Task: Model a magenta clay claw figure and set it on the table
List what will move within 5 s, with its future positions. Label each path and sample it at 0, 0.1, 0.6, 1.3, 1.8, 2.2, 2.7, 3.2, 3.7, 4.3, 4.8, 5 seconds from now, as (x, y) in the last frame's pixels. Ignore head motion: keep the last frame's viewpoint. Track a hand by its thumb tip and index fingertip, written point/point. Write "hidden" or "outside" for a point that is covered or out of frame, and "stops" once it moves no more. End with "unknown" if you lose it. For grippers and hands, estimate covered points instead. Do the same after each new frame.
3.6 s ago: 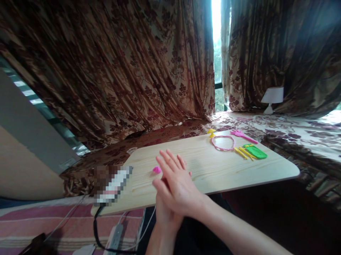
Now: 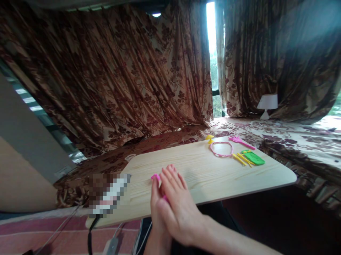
magenta clay roll: (165, 199) (159, 208) (167, 198) (177, 187) (184, 193) (185, 197) (185, 198) (185, 202) (186, 204) (188, 195) (187, 198) (187, 201)
left hand: (159, 178)/(171, 165) (157, 179)/(168, 166) (162, 179)/(174, 166) (177, 187)/(176, 179) (178, 204)/(180, 185) (173, 208)/(178, 192) (172, 210)/(177, 195) (174, 211)/(181, 197) (177, 212)/(183, 201) (174, 206)/(180, 194) (178, 207)/(181, 196) (180, 210)/(183, 195)
right hand: (163, 197)/(162, 170) (158, 205)/(158, 175) (167, 182)/(166, 163) (187, 166)/(181, 161) (191, 199)/(179, 188) (191, 202)/(180, 189) (191, 208)/(180, 187) (193, 205)/(179, 199) (194, 208)/(179, 201) (202, 200)/(188, 187) (201, 203)/(188, 188) (199, 206)/(184, 193)

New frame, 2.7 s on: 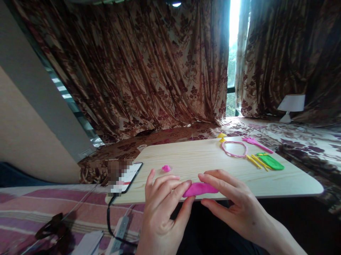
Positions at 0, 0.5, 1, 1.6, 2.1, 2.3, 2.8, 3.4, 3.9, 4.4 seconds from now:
magenta clay roll: (201, 189) (201, 193) (203, 195) (204, 187) (203, 190) (203, 192) stops
left hand: (187, 199)/(193, 186) (189, 200)/(197, 188) (192, 202)/(199, 192) (189, 195)/(197, 185) (193, 197)/(198, 187) (194, 200)/(199, 186) (194, 201)/(200, 186) (194, 202)/(200, 193) (195, 203)/(201, 189) (195, 202)/(201, 188)
right hand: (207, 200)/(197, 178) (210, 197)/(196, 190) (211, 200)/(196, 191) (218, 194)/(206, 180) (217, 197)/(206, 181) (214, 199)/(201, 184) (215, 200)/(202, 188) (210, 202)/(197, 193) (213, 201)/(203, 193) (212, 200)/(200, 191)

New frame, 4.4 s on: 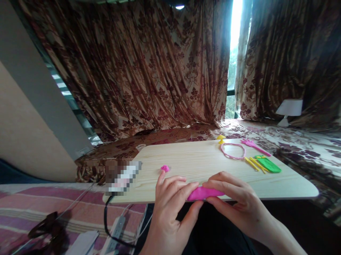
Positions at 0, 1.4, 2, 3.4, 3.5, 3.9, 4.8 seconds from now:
magenta clay roll: (205, 193) (211, 192) (205, 197) (200, 181) (199, 182) (200, 181) (201, 185)
left hand: (195, 201)/(201, 187) (190, 199)/(197, 191) (195, 203)/(200, 193) (198, 183)/(200, 176) (194, 182)/(196, 174) (179, 183)/(179, 174) (182, 184)/(183, 175)
right hand: (211, 199)/(200, 190) (217, 198)/(206, 187) (212, 202)/(203, 195) (208, 177)/(199, 168) (203, 180)/(195, 171) (195, 190)/(194, 175) (195, 195)/(193, 179)

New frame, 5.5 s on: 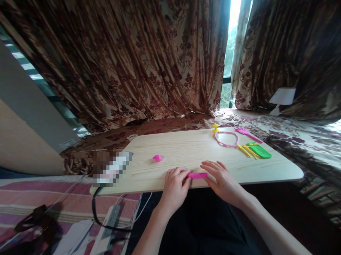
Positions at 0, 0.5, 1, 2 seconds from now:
left hand: (191, 178)/(194, 173) (191, 180)/(195, 174) (186, 178)/(190, 174) (181, 178)/(192, 171)
right hand: (206, 178)/(198, 168) (206, 178)/(201, 173) (206, 177)/(200, 172) (201, 186)/(195, 183)

